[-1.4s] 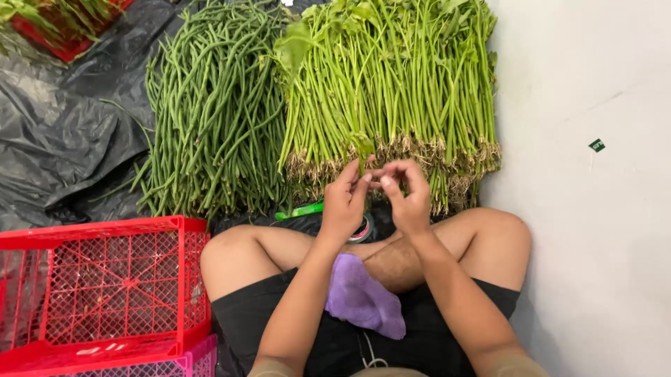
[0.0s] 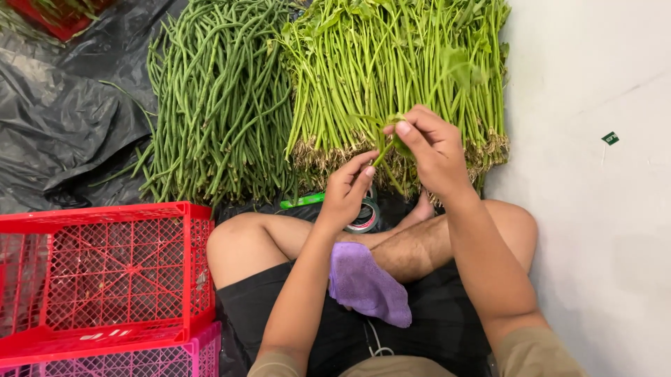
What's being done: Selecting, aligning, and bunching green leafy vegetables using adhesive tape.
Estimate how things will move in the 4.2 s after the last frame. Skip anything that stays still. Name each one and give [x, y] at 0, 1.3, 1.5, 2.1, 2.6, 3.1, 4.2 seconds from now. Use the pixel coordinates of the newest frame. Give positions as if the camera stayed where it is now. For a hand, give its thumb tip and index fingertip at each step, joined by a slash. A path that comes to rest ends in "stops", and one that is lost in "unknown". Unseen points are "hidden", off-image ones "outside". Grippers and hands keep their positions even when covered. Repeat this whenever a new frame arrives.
bunch of water spinach stalks: [404, 131] [318, 132] [316, 129] [321, 119] [315, 116] [323, 116] [340, 130]
left hand: [370, 169]/[378, 153] [310, 121]/[320, 104] [317, 125]/[325, 106] [338, 146]/[350, 143] [326, 142]/[339, 140] [330, 142]/[344, 140] [354, 150]/[361, 141]
right hand: [404, 125]/[386, 133] [361, 177]/[351, 176] [360, 178]/[350, 179] [369, 165]/[358, 172] [384, 115]/[392, 114] [387, 113]/[385, 119] [358, 171]/[360, 163]

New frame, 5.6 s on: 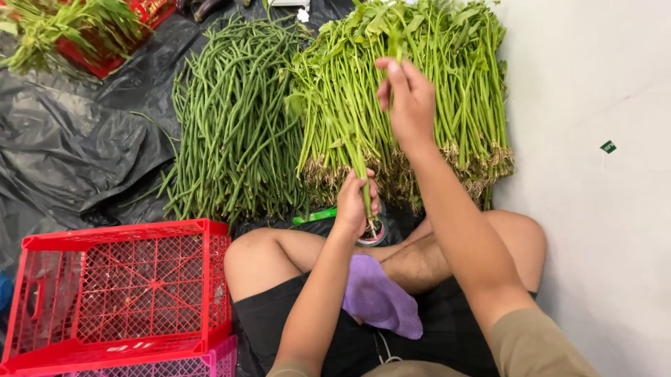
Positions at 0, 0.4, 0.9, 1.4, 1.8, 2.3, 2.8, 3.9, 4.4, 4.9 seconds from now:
bunch of water spinach stalks: [353, 152] [354, 152] [374, 161] [349, 163] [330, 164] [336, 163] [348, 160] [321, 154] [323, 158] [332, 163]
left hand: [362, 178]/[373, 173] [371, 183]/[376, 171] [379, 192]/[389, 180] [378, 193]/[372, 176] [360, 188]/[354, 172] [363, 190]/[356, 165] [367, 188]/[368, 166] [341, 179]/[344, 168] [338, 179]/[344, 169] [346, 181]/[351, 171]
right hand: [391, 67]/[373, 64] [379, 173]/[372, 155] [382, 187]/[383, 167] [381, 198]/[386, 182] [381, 217]/[385, 216] [383, 212]/[381, 205] [377, 219]/[371, 217] [400, 150]/[397, 137] [386, 169]/[379, 166] [367, 181]/[366, 170]

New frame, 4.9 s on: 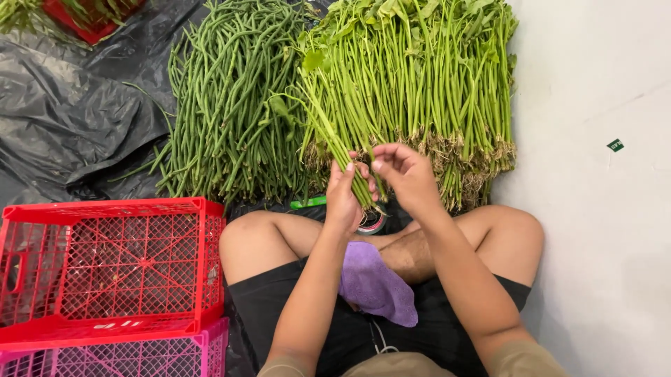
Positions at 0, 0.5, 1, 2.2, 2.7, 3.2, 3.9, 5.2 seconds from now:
bunch of water spinach stalks: [335, 145] [341, 142] [334, 145] [328, 145] [340, 141] [344, 144] [340, 146] [355, 144]
left hand: [349, 164]/[354, 154] [354, 163]/[360, 153] [347, 163]/[355, 158] [348, 163]/[350, 157] [354, 163]/[360, 159] [343, 160]/[362, 155] [357, 163]/[356, 146] [370, 169]/[374, 146]
right hand: [372, 164]/[372, 153] [361, 179]/[363, 171] [369, 180]/[374, 171] [415, 124]/[427, 118] [417, 124]/[418, 121] [393, 163]/[390, 156] [381, 185]/[379, 172] [382, 183]/[382, 174]

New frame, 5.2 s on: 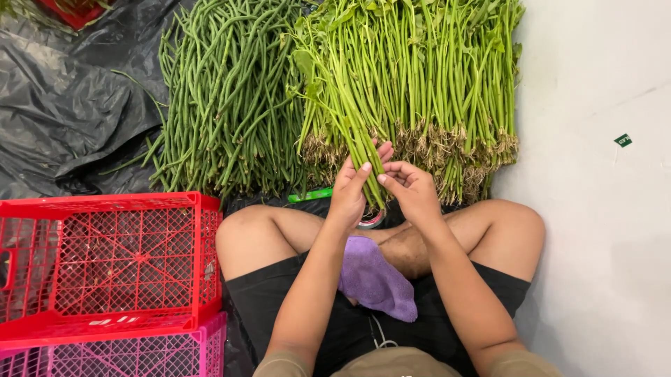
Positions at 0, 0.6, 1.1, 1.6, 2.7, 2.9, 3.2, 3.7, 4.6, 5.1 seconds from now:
bunch of water spinach stalks: [353, 138] [349, 141] [349, 140] [349, 143] [352, 140] [352, 139] [351, 138] [357, 138] [362, 144] [365, 145]

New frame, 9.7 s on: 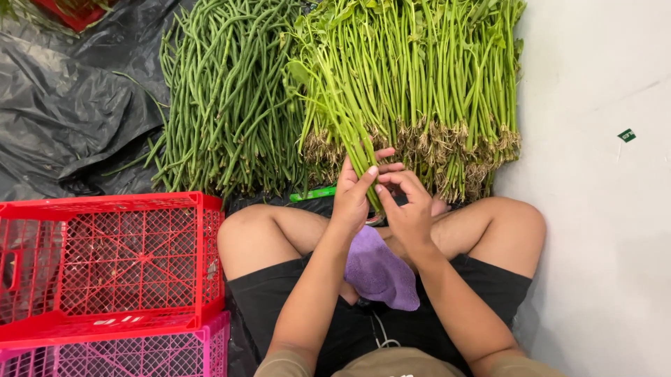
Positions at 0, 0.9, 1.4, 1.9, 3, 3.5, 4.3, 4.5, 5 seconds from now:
bunch of water spinach stalks: [353, 141] [347, 142] [332, 140] [325, 138] [330, 139] [330, 139] [329, 138] [337, 136] [355, 139]
left hand: [375, 169]/[367, 139] [366, 164]/[366, 146] [348, 161]/[349, 144] [342, 158]/[342, 143] [346, 157]/[347, 143] [347, 158]/[347, 144] [346, 156]/[346, 143] [349, 155]/[352, 146] [370, 161]/[363, 157]
right hand: [376, 185]/[378, 179] [394, 180]/[385, 172] [398, 120]/[386, 124] [363, 116]/[372, 118] [373, 127]/[374, 128] [365, 128]/[362, 127] [369, 124]/[367, 127] [375, 151]/[367, 149] [378, 181]/[368, 183]

